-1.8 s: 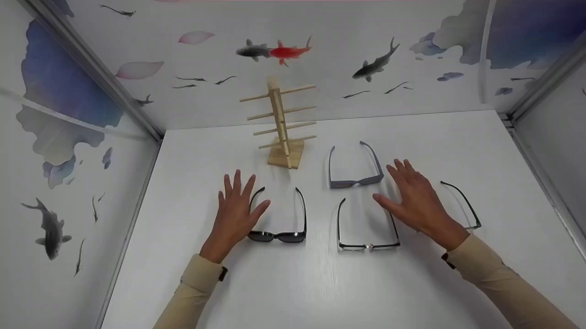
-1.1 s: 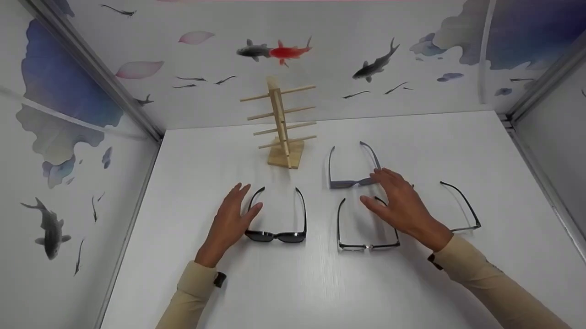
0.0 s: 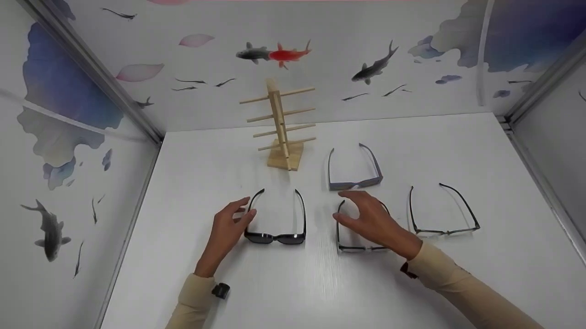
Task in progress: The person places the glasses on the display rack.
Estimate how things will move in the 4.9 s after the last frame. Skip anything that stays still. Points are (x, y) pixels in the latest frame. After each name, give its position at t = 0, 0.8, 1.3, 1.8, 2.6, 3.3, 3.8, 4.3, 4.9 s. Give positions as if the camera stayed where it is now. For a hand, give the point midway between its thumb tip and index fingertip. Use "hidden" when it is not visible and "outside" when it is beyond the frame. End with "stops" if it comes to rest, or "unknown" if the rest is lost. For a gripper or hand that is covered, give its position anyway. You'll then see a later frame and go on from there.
black sunglasses: (275, 238) (275, 238) (275, 238) (277, 238) (290, 220) (300, 198) (298, 184) (292, 175) (289, 167)
left hand: (258, 205) (253, 215) (254, 218) (254, 221) (264, 208) (274, 186) (272, 174) (267, 166) (266, 159)
right hand: (340, 205) (322, 216) (311, 220) (309, 222) (322, 202) (331, 181) (329, 170) (322, 159) (319, 151)

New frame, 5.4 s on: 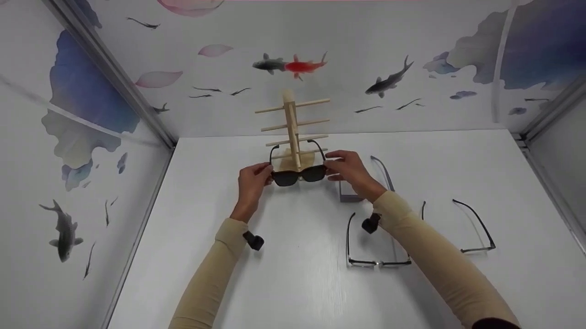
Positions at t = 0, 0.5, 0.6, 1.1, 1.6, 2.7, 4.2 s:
left hand: (277, 166) (276, 166) (274, 167) (274, 182) (288, 199) (328, 221) (355, 240)
right hand: (329, 160) (329, 161) (332, 161) (349, 170) (363, 178) (394, 206) (416, 235)

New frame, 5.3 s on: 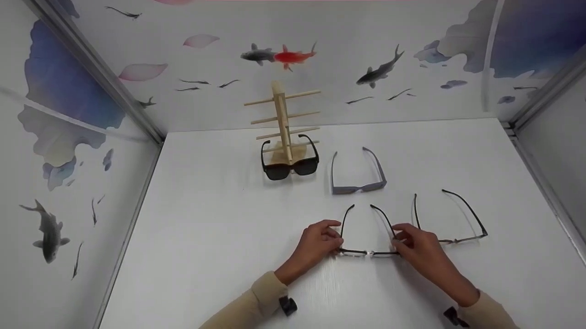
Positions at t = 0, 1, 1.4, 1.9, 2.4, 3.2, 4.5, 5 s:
black-framed clear glasses: (368, 252) (361, 244) (356, 239) (350, 233) (341, 224) (325, 212) (301, 185) (295, 177)
left hand: (347, 232) (337, 224) (332, 220) (325, 215) (315, 208) (298, 198) (273, 175) (269, 166)
right hand: (395, 237) (389, 228) (385, 222) (380, 217) (372, 207) (357, 190) (332, 163) (326, 155)

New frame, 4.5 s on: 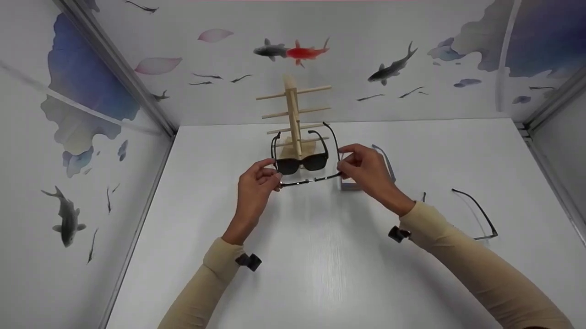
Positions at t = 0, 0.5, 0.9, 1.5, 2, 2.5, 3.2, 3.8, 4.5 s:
black-framed clear glasses: (310, 180) (304, 172) (302, 166) (300, 158) (300, 153) stops
left hand: (283, 169) (279, 160) (277, 155) (276, 148) (276, 144) (276, 144) (276, 143) (268, 149) (273, 160)
right hand: (341, 159) (336, 151) (334, 147) (331, 140) (329, 137) (328, 136) (327, 135) (339, 141) (370, 155)

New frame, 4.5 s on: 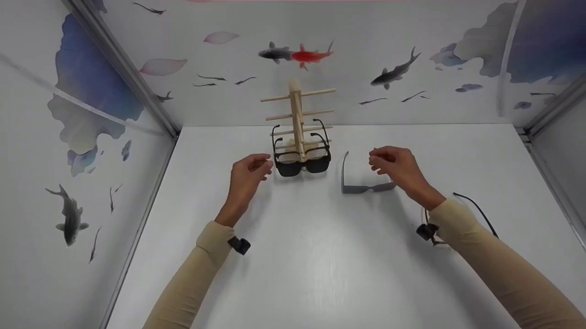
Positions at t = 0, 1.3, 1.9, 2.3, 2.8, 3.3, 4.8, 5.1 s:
left hand: (276, 161) (332, 188) (355, 194) (373, 200) (398, 214) (416, 225) (432, 228) (432, 226)
right hand: (372, 158) (438, 182) (476, 195) (487, 210) (486, 223) stops

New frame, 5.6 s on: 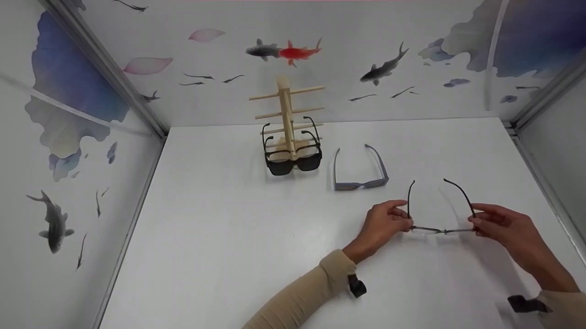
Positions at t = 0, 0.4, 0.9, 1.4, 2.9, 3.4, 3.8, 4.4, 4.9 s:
thin metal-framed glasses: (442, 231) (431, 226) (418, 221) (403, 215) (365, 199) (352, 196) (340, 194) (324, 190) (315, 185)
left hand: (413, 213) (404, 208) (390, 203) (379, 196) (340, 182) (326, 179) (313, 178) (296, 176) (286, 171)
right hand: (471, 213) (464, 211) (452, 205) (439, 199) (400, 182) (387, 176) (374, 174) (359, 167) (350, 161)

